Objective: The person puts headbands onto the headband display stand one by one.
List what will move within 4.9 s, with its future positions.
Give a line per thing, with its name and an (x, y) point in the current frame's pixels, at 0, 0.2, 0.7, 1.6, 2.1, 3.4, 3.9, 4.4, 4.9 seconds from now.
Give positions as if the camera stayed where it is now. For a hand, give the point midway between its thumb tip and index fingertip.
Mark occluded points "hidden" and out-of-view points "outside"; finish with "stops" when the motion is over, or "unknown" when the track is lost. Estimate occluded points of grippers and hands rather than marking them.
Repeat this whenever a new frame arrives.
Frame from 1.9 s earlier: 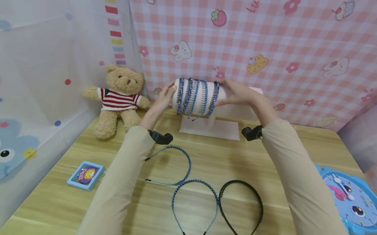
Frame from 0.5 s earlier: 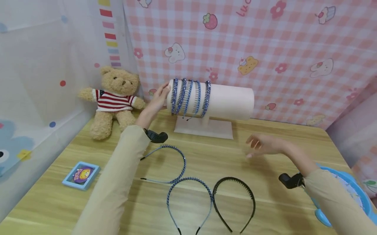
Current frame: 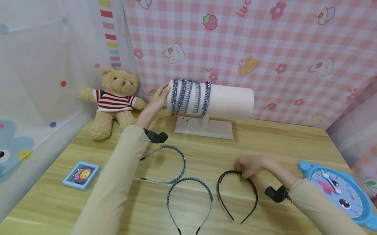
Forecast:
black toothed headband: (237, 192) (246, 180) (259, 137) (249, 104) (249, 104) (216, 100) stops
right hand: (238, 172) (247, 161) (263, 128) (247, 92) (245, 101) (214, 96) (211, 96) (212, 123) (206, 185)

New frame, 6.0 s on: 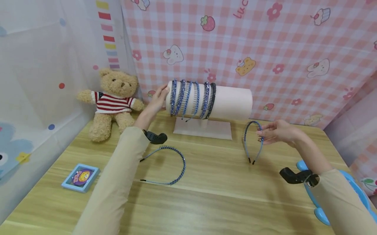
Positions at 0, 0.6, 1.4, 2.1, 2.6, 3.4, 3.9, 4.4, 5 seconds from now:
light blue beaded headband: (253, 140) (253, 107) (243, 103) (230, 101) (223, 101) stops
light blue beaded headband: (164, 166) (164, 166) (164, 166) (164, 166) (164, 166) (164, 166) (165, 166) (204, 161) (245, 142)
right hand: (254, 130) (247, 113) (242, 102) (225, 101) (219, 101) (198, 122) (182, 154) (214, 151) (251, 130)

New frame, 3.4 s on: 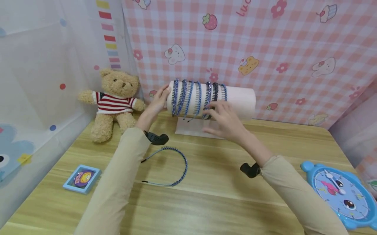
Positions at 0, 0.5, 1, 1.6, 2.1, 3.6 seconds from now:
light blue beaded headband: (167, 166) (166, 167) (206, 162) (248, 142) (258, 111) hidden
right hand: (200, 122) (184, 155) (216, 151) (254, 131) (255, 106) unknown

